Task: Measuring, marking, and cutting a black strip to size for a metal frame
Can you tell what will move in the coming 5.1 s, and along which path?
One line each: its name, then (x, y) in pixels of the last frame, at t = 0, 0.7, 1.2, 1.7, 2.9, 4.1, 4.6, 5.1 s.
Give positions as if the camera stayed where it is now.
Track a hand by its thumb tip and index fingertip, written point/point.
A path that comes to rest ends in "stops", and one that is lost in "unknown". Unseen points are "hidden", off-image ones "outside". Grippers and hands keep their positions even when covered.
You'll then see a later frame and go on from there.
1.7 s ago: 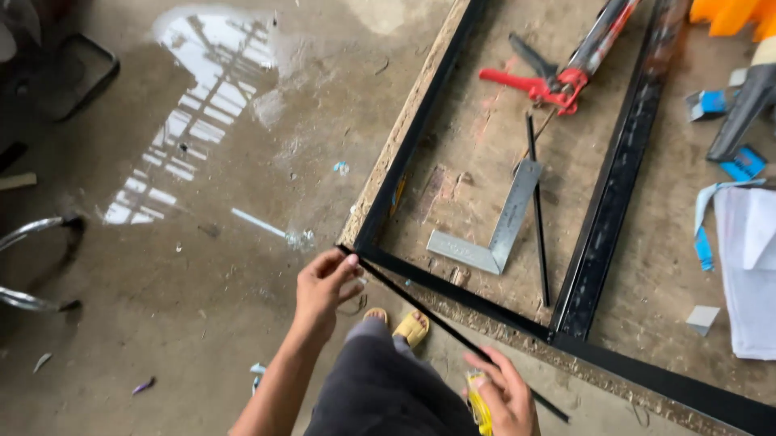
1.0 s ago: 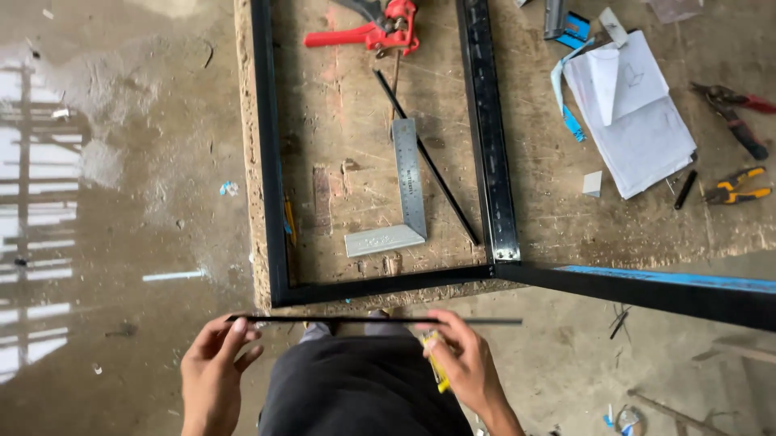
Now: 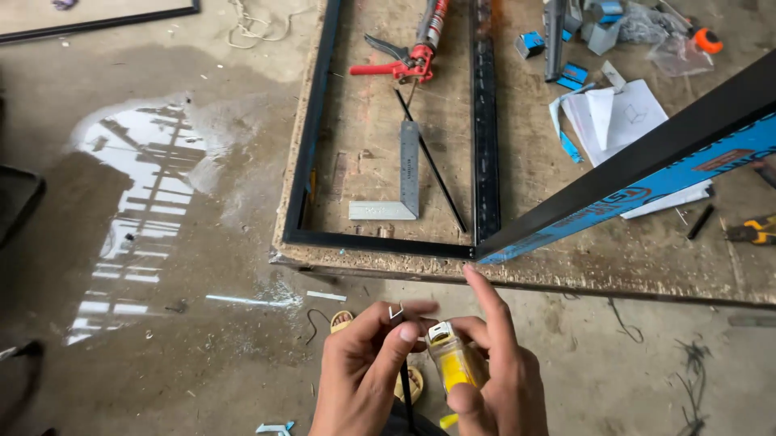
long thin black strip: (404, 373) (397, 413) (409, 393) (403, 410) (345, 416) (358, 354) (368, 332) (322, 277)
yellow tape measure: (451, 361) (417, 401) (418, 376) (414, 417) (351, 433) (364, 371) (372, 346) (334, 298)
left hand: (412, 322)/(432, 309) (363, 321)/(381, 346) (373, 329)/(417, 331) (369, 340)/(416, 359) (211, 321)/(213, 319) (319, 317)/(335, 310) (360, 316)/(379, 312) (332, 283)/(344, 287)
right hand: (469, 397)/(470, 264) (453, 429)/(450, 434) (441, 432)/outside unknown

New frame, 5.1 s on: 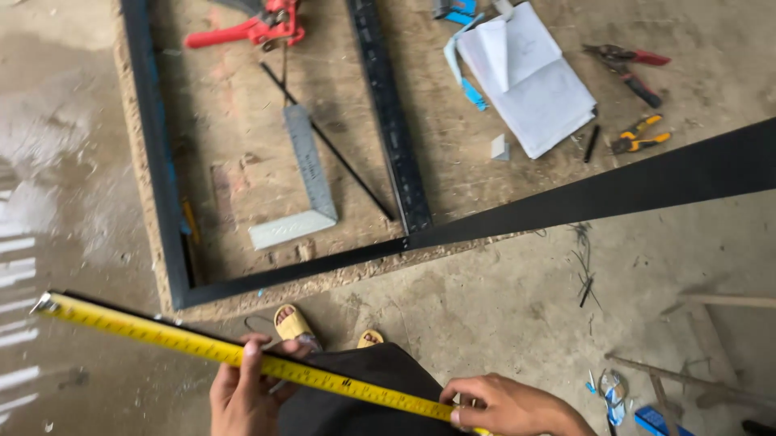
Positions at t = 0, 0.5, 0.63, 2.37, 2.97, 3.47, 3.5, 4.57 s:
long thin black strip: (236, 343) (262, 332) (312, 341) outside outside outside outside outside
yellow tape measure: (261, 361) (290, 345) (341, 348) outside outside outside outside outside
short yellow pencil: (190, 219) (190, 219) (190, 219) (190, 219) (190, 219) (190, 219) (190, 219) (517, 354)
left hand: (252, 343)/(268, 340) (280, 327)/(296, 324) (328, 331)/(341, 326) (463, 419)/(466, 408) outside outside outside outside
right hand: (453, 413)/(443, 409) (471, 370)/(452, 334) (501, 335)/(479, 326) (529, 289)/(500, 296) (221, 209)/(184, 220) (187, 212)/(180, 216) (181, 216)/(175, 220) (521, 364)/(492, 354)

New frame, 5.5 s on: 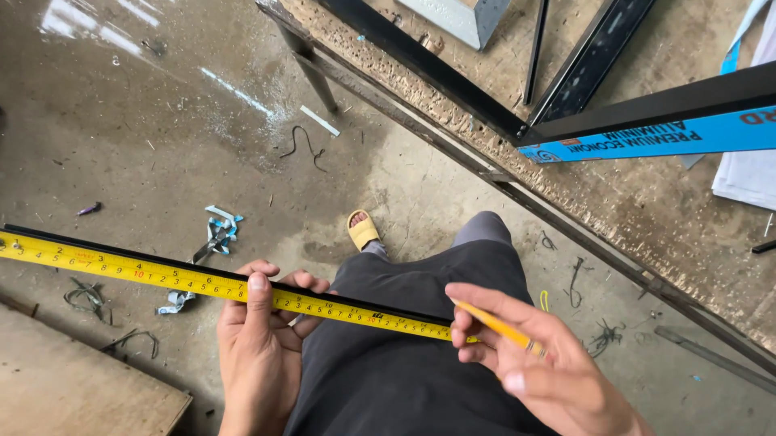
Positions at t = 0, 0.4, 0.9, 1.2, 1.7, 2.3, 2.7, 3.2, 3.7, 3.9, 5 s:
long thin black strip: (230, 275) (239, 276) (233, 284) (228, 289) (224, 292) (230, 301) (224, 301) (224, 301) (223, 298) (224, 298) (330, 323)
yellow tape measure: (236, 289) (240, 289) (233, 298) (228, 302) (224, 305) (277, 321) (271, 320) (267, 320) (266, 318) (267, 317) (325, 328)
short yellow pencil: (497, 326) (480, 352) (468, 353) (465, 351) (458, 351) (453, 355) (452, 354) (452, 354) (450, 352) (449, 348) (555, 345)
left hand: (255, 278)/(271, 274) (260, 277)/(275, 274) (256, 286)/(274, 275) (250, 290)/(269, 279) (244, 294)/(264, 282) (243, 301)/(259, 289) (243, 301)/(261, 290) (241, 303)/(259, 289) (241, 299)/(259, 288) (241, 299)/(259, 288) (356, 329)/(359, 325)
right hand: (511, 377)/(450, 292) (466, 330)/(453, 326) (449, 332)/(441, 339) (445, 329)/(437, 337) (437, 329)/(431, 338) (435, 334)/(431, 343) (433, 334)/(429, 344) (432, 333)/(428, 345) (429, 332)/(424, 343) (430, 329)/(424, 339) (540, 352)/(530, 332)

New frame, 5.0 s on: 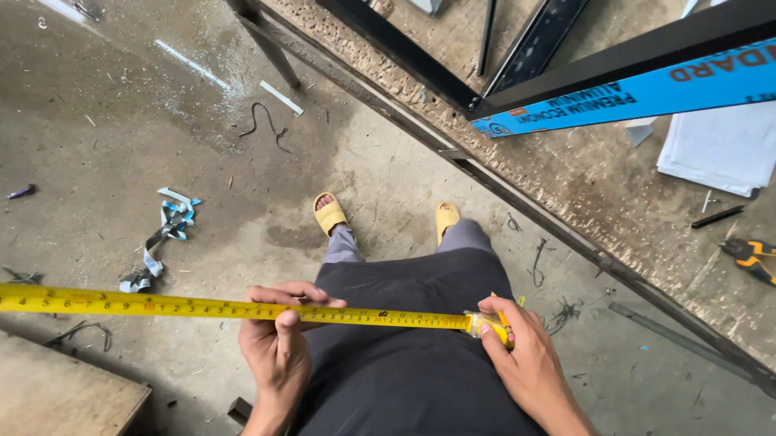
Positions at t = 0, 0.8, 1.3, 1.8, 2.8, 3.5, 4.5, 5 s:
long thin black strip: (261, 305) (531, 410) outside outside outside outside outside outside
yellow tape measure: (267, 311) (729, 254) (757, 253) stops
short yellow pencil: (503, 321) (613, 354) (701, 380) (737, 370) outside outside hidden hidden
left hand: (287, 311)/(295, 307) (536, 418)/(527, 399) outside outside outside outside outside outside
right hand: (487, 329)/(479, 309) (730, 252)/(739, 246) (707, 420)/(699, 394) (748, 416)/(747, 399) outside outside unknown

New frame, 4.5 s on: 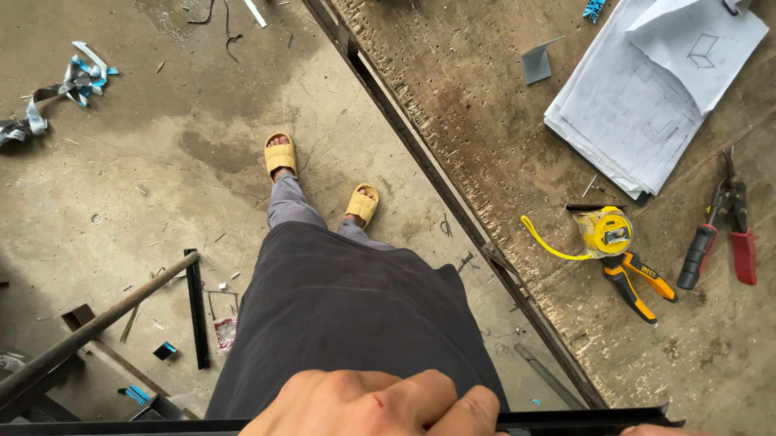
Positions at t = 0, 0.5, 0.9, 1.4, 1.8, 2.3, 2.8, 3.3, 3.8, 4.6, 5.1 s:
long thin black strip: (327, 426) (333, 426) (325, 413) (288, 376) (271, 364) (267, 359) (280, 342) (348, 299) (357, 278) (348, 266) outside
short yellow pencil: hidden hidden hidden (548, 409) (554, 401) (553, 404) (625, 394) (692, 215) stops
red-handled tin snips: (725, 224) (725, 224) (725, 224) (725, 224) (725, 224) (725, 224) (725, 224) (725, 224) (725, 224) (657, 313) hidden
left hand: (468, 430)/(465, 409) outside/(473, 408) (504, 417)/(447, 403) (486, 390)/(436, 388) (477, 377)/(431, 379) (477, 376)/(428, 377) (469, 349)/(429, 354) (461, 290)/(453, 283) (419, 273)/(418, 269) (325, 269)/(341, 282) outside/(22, 270)

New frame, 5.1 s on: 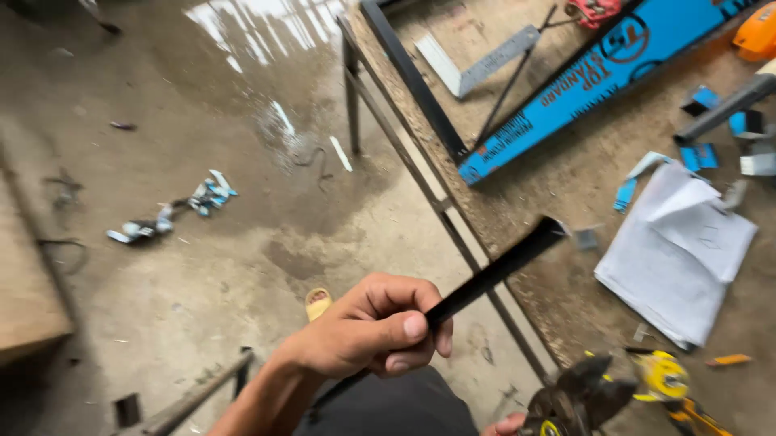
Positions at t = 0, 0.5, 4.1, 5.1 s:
long thin black strip: (436, 315) (243, 72) (574, 303) (585, 308)
left hand: (421, 327)/(440, 344) (214, 60)/(283, 70) (476, 348)/(490, 374) (486, 353)/(491, 385)

